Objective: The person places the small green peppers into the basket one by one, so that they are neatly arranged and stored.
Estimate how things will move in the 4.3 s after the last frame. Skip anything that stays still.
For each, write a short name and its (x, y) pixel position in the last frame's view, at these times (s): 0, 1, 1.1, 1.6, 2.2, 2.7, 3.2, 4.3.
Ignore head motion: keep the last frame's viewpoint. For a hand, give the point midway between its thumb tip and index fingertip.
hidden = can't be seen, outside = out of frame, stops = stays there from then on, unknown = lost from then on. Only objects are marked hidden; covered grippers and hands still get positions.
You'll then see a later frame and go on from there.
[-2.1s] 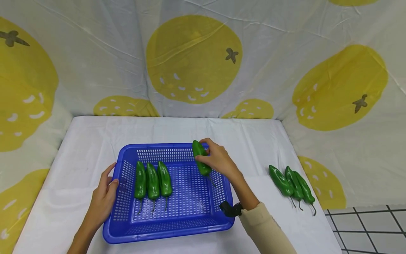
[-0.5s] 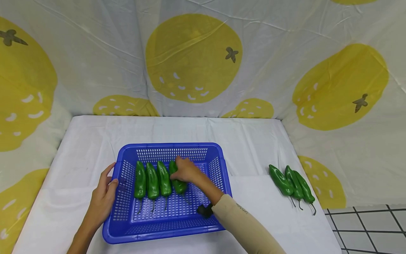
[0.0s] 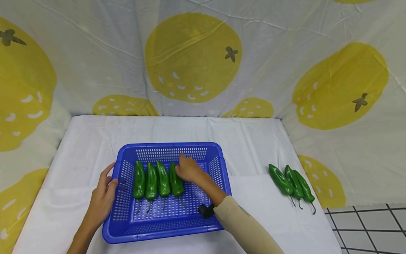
small green pepper: (280, 180) hidden hidden (278, 180) (278, 180) (278, 180) (277, 174) (261, 162)
right hand: (183, 161) (253, 149) (262, 153) (285, 169) (284, 175) (285, 174) (282, 168) (265, 153)

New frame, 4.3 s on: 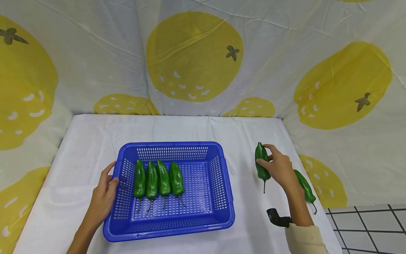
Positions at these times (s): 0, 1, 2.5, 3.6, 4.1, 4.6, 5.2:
small green pepper: (262, 162) (230, 155) (191, 170) (188, 178) stops
right hand: (266, 153) (232, 146) (189, 163) (193, 161) (209, 151) (257, 154) (294, 170)

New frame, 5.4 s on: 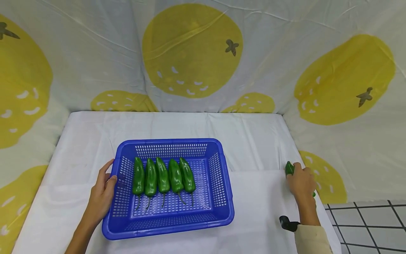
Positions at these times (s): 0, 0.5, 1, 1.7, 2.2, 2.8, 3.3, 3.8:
small green pepper: (292, 175) (292, 176) (291, 179) (291, 174) (287, 168) (281, 161) (268, 154) (252, 152)
right hand: (299, 170) (300, 174) (299, 179) (299, 174) (294, 166) (286, 158) (272, 148) (254, 146)

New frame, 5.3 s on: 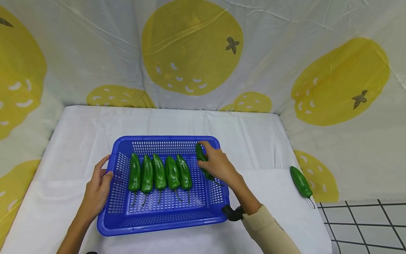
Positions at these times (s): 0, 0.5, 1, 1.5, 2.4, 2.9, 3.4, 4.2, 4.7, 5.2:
small green pepper: (204, 162) (200, 166) (197, 168) (195, 171) stops
small green pepper: (301, 182) (301, 182) (301, 182) (301, 182) (301, 182) (301, 182) (298, 179) (294, 181) (291, 177) (282, 168)
right hand: (202, 152) (198, 157) (194, 161) (196, 159) (250, 145) (298, 163) (304, 175) (303, 175) (298, 169) (288, 160)

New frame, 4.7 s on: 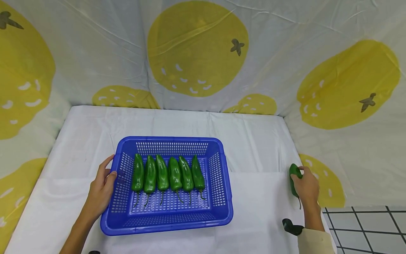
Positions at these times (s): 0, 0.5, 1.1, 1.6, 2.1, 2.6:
small green pepper: (296, 181) (286, 171) (267, 163) (252, 156) (228, 153) (212, 159)
right hand: (303, 172) (293, 163) (273, 153) (256, 147) (232, 143) (214, 149)

